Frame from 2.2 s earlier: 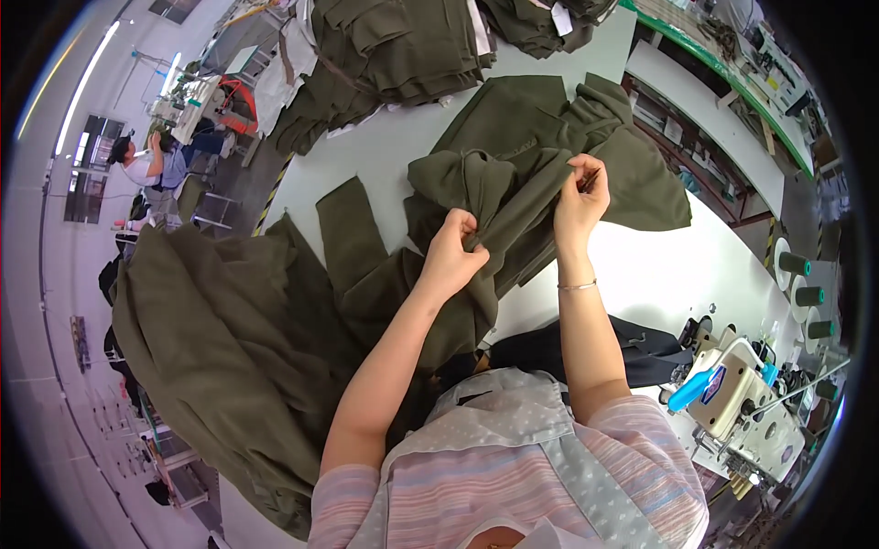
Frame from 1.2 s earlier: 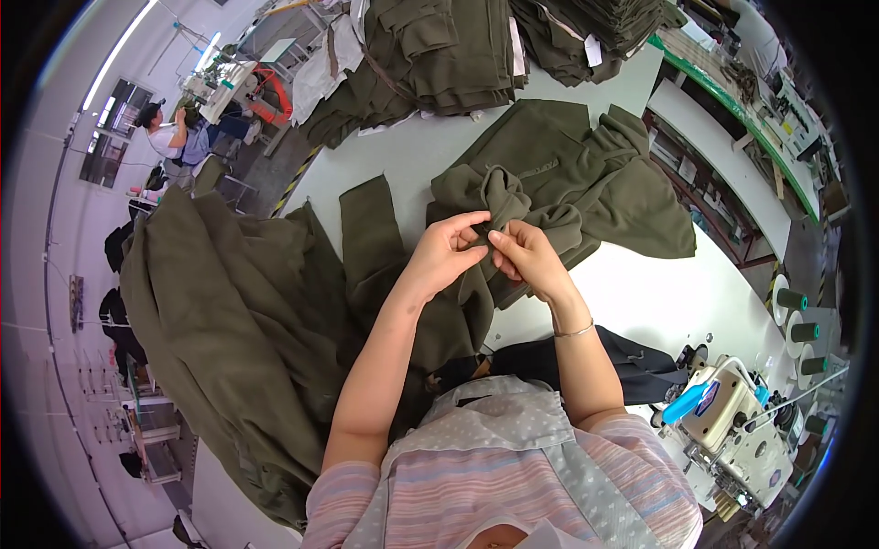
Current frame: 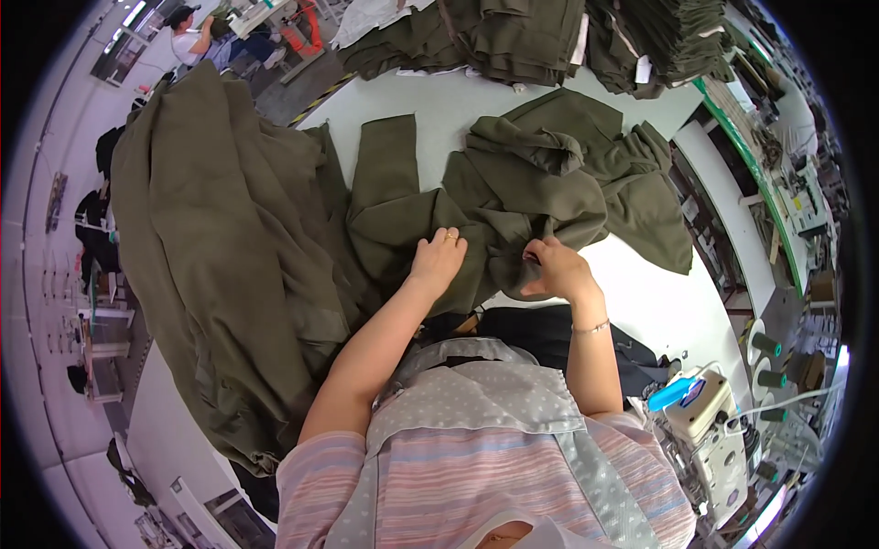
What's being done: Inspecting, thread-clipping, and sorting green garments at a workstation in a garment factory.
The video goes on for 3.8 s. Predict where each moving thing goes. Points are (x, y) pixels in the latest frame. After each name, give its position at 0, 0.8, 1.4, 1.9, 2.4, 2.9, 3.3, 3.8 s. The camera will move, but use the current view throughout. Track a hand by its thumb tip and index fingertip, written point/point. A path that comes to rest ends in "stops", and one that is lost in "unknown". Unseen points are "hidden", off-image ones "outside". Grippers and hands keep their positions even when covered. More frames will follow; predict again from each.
olive green garment: (474, 226) (502, 205) (453, 192) (412, 195) (81, 67) (115, 308) (152, 335) (255, 248)
thread snips with red loop: (530, 258) hidden hidden hidden (394, 299) (277, 393) (264, 403) hidden
left hand: (450, 254)/(455, 244) (448, 203)/(433, 197) (414, 112)/(396, 123) (147, 225)/(157, 187) unknown
right hand: (534, 291)/(534, 257) (528, 269)/(533, 247) (526, 202)/(549, 166) unknown

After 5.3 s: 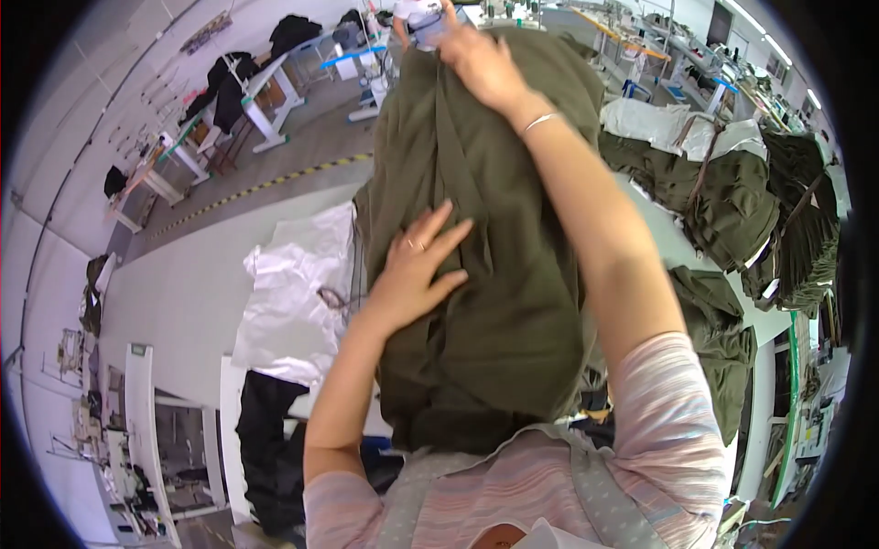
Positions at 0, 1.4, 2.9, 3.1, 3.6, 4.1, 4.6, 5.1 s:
olive green garment: (481, 247) (486, 246) (485, 169) stops
olive green garment: (714, 336) (714, 336) (714, 336) (721, 353) (687, 332) (683, 334) (719, 324) (830, 301)
thread snips with red loop: hidden (471, 443) (708, 396) (711, 388) (723, 390) hidden hidden hidden
left hand: (456, 268)/(466, 221) (434, 414)/(457, 365) (739, 331)/(752, 341) (699, 311)/(702, 311) (597, 260)/(608, 256) (629, 304)/(637, 292) (725, 276)/(728, 278) unknown
right hand: (453, 52)/(440, 40) (465, 421)/(462, 436) (720, 391)/(712, 389) (725, 384)/(717, 381) (727, 375)/(728, 378) (715, 358)/(718, 353) (720, 344)/(731, 335) unknown

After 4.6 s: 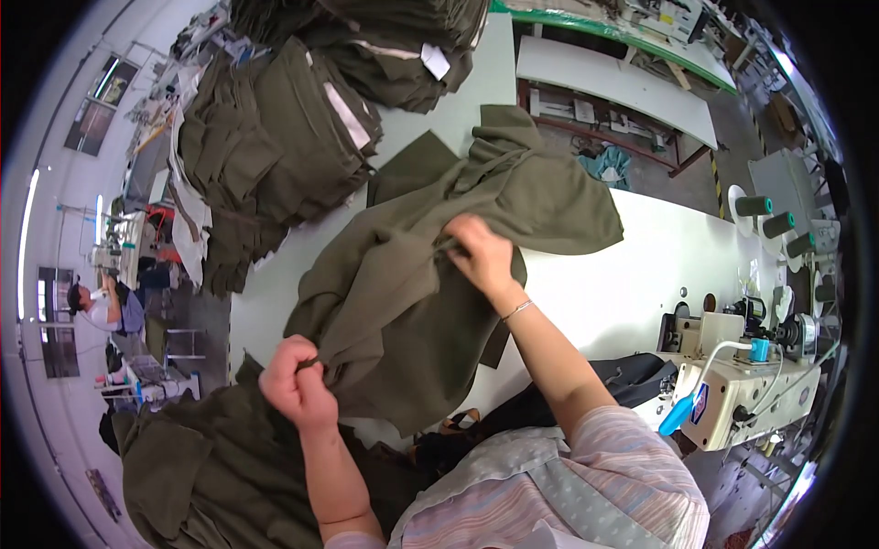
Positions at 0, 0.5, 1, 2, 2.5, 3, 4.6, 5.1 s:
olive green garment: (412, 295) (338, 114) (145, 341) (338, 471) (332, 475) (332, 480) hidden (188, 516)
thread snips with red loop: hidden hidden hidden (406, 483) (380, 485) (385, 484) hidden hidden

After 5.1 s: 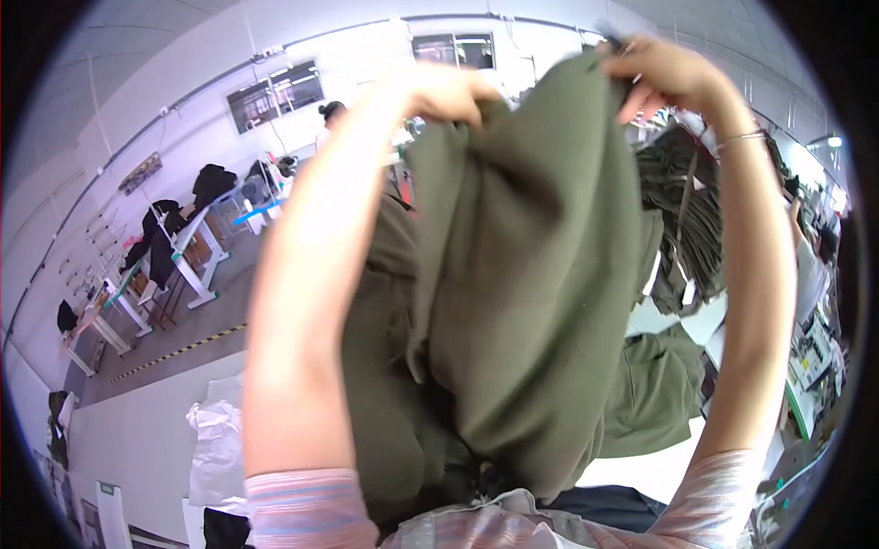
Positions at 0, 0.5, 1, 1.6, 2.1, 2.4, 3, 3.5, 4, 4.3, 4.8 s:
olive green garment: (529, 274) (270, 62) (326, 387) (351, 410) (337, 362) (335, 361) (309, 470) (345, 448) (352, 418) (360, 392) (372, 356)
thread snips with red loop: (618, 48) (331, 40) (440, 512) (520, 414) (485, 430) (457, 441) (377, 466) outside (376, 536) outside (571, 494)
right hand: (618, 55)/(625, 70) outside (440, 509)/(396, 510) (490, 423)/(473, 407) (387, 181)/(369, 168) (339, 241)/(317, 240) (387, 426)/(360, 419) (385, 548)/(385, 537) (367, 519)/(363, 534) (364, 517)/(361, 531) (442, 523)/(433, 506)

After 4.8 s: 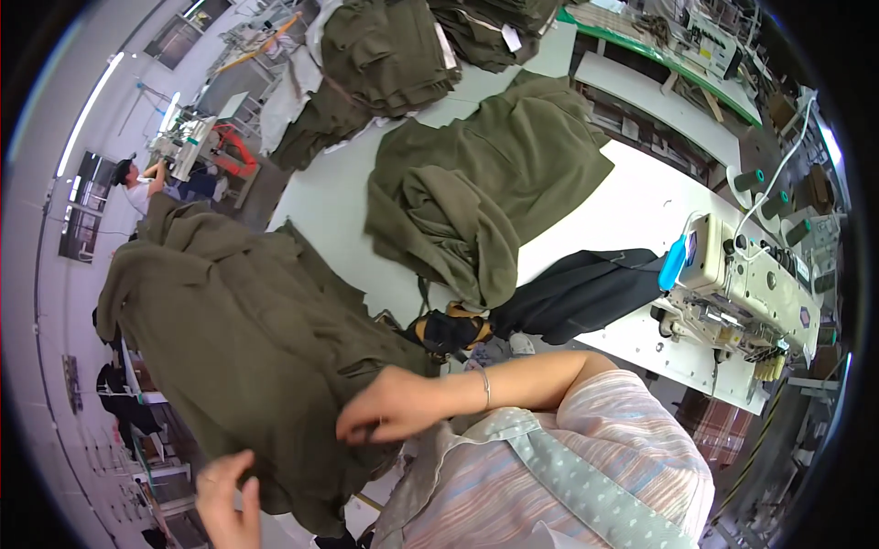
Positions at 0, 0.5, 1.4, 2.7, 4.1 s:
olive green garment: (474, 199) (479, 196) (406, 202) (415, 176) (385, 189)
thread snips with red loop: (489, 312) (554, 195) (522, 202) hidden (404, 233)
left hand: (271, 482)/(266, 458) (481, 268)/(457, 278) (181, 215)/(184, 210) (325, 249)/(329, 252) (219, 231)/(218, 220)
right hand: (370, 434)/(346, 426) (558, 180)/(550, 180) (506, 212)/(502, 199) (523, 152)/(524, 145) (401, 205)/(394, 222)

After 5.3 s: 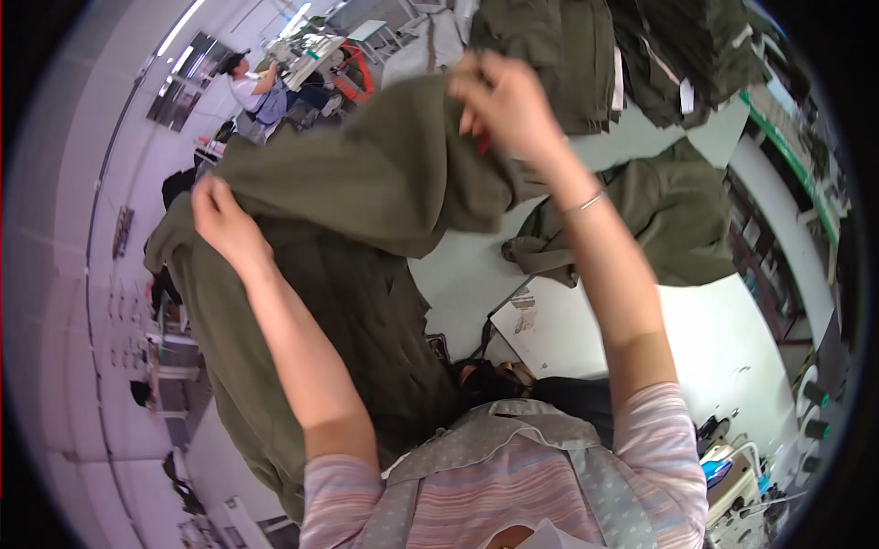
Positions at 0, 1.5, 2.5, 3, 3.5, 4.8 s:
olive green garment: (391, 172) (83, 147) (240, 418) (282, 367) (254, 394) (251, 431)
thread snips with red loop: (481, 117) hidden hidden hidden hidden (331, 496)

